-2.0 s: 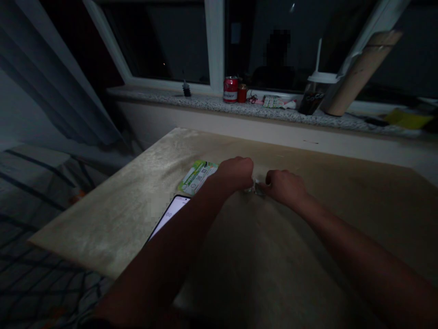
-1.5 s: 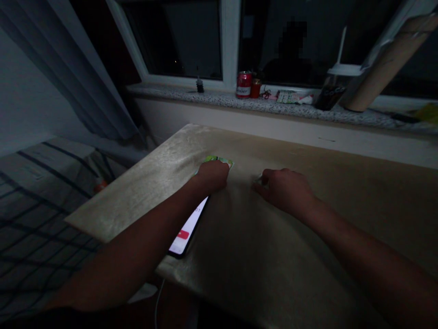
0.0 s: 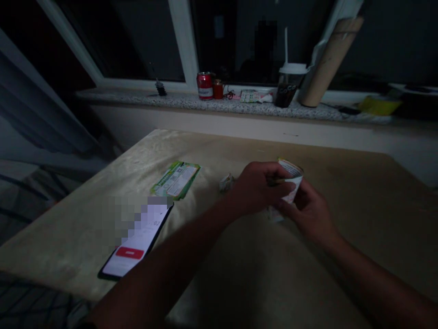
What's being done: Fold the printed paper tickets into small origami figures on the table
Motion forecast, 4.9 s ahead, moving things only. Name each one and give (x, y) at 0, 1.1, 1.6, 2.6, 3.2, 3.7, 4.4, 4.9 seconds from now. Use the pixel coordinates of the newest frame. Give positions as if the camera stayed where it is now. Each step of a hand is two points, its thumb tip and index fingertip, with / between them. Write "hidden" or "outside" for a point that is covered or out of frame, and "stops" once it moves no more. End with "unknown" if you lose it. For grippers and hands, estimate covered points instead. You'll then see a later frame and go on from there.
printed paper ticket with green front and white back: (288, 186) (289, 200) stops
left hand: (294, 187)/(291, 185) (282, 189)/(279, 196) (282, 188)/(279, 198) (282, 189)/(281, 196) (281, 190)/(281, 194) (282, 190)/(281, 194) (281, 189)/(280, 195) (278, 188)/(279, 192)
right hand: (271, 200)/(278, 179) (287, 193)/(284, 193) (286, 193)/(284, 196) (286, 194)/(284, 195) (286, 194)/(283, 196) (286, 194)/(283, 195) (289, 193)/(287, 193) (293, 192)/(291, 193)

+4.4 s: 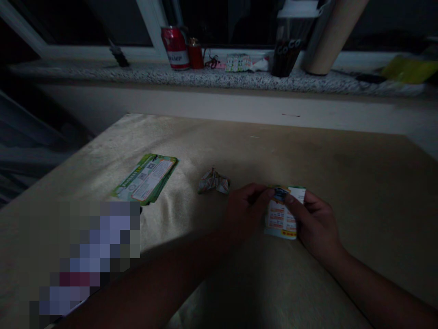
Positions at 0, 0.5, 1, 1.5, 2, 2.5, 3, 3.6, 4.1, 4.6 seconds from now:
printed paper ticket with green front and white back: (283, 214) (282, 211) (279, 213) (277, 211) (276, 210) (274, 205) (272, 203) (271, 200) (270, 199) (273, 202)
left hand: (274, 191)/(274, 196) (271, 189)/(272, 193) (270, 189)/(270, 194) (267, 186)/(267, 192) (266, 184)/(266, 190) (263, 181)/(263, 189) (260, 180)/(260, 187) stops
right hand: (285, 196)/(282, 194) (291, 193)/(288, 195) (294, 191)/(292, 193) (295, 191)/(290, 195) (291, 193)/(289, 203) (289, 196)/(289, 208) (286, 201)/(288, 212) (285, 206)/(291, 222) (286, 210)/(293, 228) (287, 205)/(292, 218)

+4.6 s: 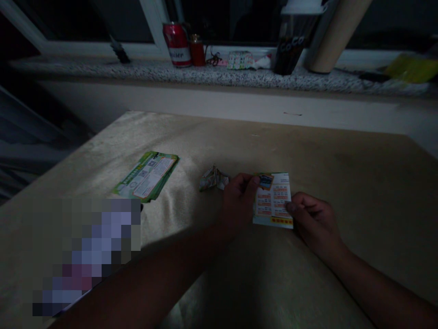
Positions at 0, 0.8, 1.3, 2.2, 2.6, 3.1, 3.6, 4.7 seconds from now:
printed paper ticket with green front and white back: (273, 200) (276, 215) (274, 220) (272, 223) (271, 226) (271, 224) (265, 238) (268, 241)
left hand: (260, 177)/(259, 185) (271, 191)/(269, 200) (269, 193)/(265, 203) (267, 197)/(265, 204) (268, 198)/(264, 204) (266, 197)/(263, 201) (258, 211)/(252, 214) (258, 220)/(256, 215)
right hand: (286, 203)/(292, 216) (288, 194)/(290, 192) (277, 200)/(278, 200) (277, 202)/(276, 203) (275, 202)/(275, 196) (279, 197)/(279, 194) (272, 218)/(269, 215) (279, 241)/(281, 239)

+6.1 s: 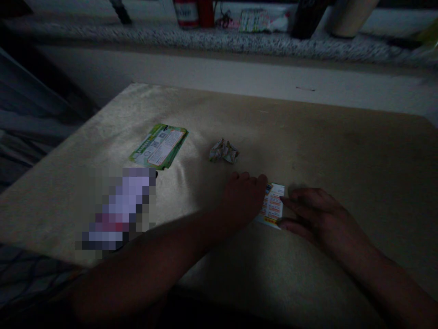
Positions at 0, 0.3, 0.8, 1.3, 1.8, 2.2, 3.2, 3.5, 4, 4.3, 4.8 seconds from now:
printed paper ticket with green front and white back: (272, 206) (272, 205) (270, 203) (275, 191) (283, 189) (289, 185) (288, 189) (277, 197) stops
left hand: (262, 189)/(261, 185) (262, 189)/(260, 185) (263, 185)/(257, 186) (268, 171)/(263, 178) (274, 182)/(267, 186) (274, 182)/(272, 185) (269, 191)/(276, 186) (267, 197)/(268, 194) (270, 203)/(273, 200) (273, 209)/(280, 206) (273, 211)/(281, 209)
right hand: (286, 222)/(281, 203) (284, 222)/(282, 191) (280, 223)/(282, 182) (289, 194)/(287, 191) (297, 191)/(298, 191) (300, 192)/(301, 192) (301, 197)/(296, 188) (294, 199)/(285, 194) (284, 201)/(289, 201) (288, 195)/(291, 197) (290, 184)/(292, 189)

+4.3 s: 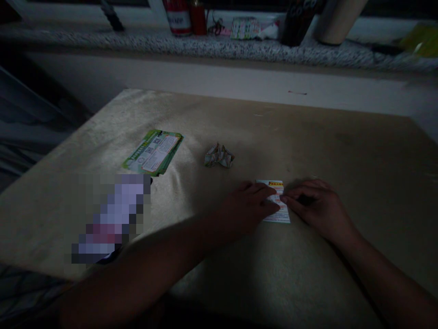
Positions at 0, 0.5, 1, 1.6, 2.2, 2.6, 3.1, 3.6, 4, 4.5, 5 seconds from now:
printed paper ticket with green front and white back: (275, 202) (275, 201) (275, 201) (275, 201) (275, 201) (275, 201) (273, 195) (273, 192) (281, 202) (274, 195) (273, 197)
left hand: (270, 212)/(277, 208) (269, 214)/(278, 211) (268, 213)/(278, 210) (266, 212)/(279, 210) (266, 213)/(280, 209) (274, 227)/(279, 207) (274, 211)/(272, 207) (272, 203)/(273, 200) (275, 194)/(272, 196) (267, 184)/(264, 188) (267, 184)/(263, 189)
right hand: (284, 197)/(287, 200) (285, 187)/(287, 191) (282, 186)/(286, 183) (283, 181)/(287, 181) (288, 209)/(284, 186) (290, 226)/(282, 184) (288, 212)/(277, 188) (291, 205)/(280, 192) (290, 193)/(290, 193) (295, 194)/(294, 186) (292, 203)/(287, 197)

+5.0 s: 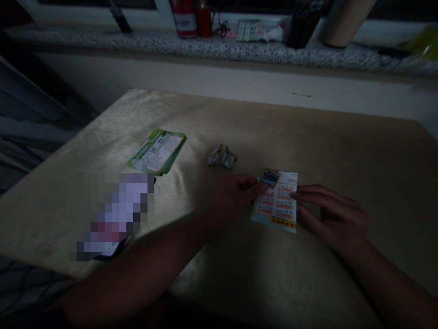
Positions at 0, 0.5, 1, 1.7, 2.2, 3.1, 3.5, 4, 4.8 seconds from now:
printed paper ticket with green front and white back: (276, 199) (276, 199) (275, 198) (284, 188) (291, 194) (275, 214) (278, 209) stops
left hand: (270, 186)/(266, 191) (271, 186)/(266, 191) (271, 186)/(265, 191) (276, 192)/(267, 198) (278, 209)/(275, 195) (282, 205)/(278, 206) (281, 203)/(280, 201) stops
right hand: (295, 205)/(291, 199) (292, 213)/(290, 201) (293, 211)/(290, 203) (301, 201)/(300, 199) (310, 197)/(310, 204) (293, 214)/(294, 212) (292, 210)/(291, 205) stops

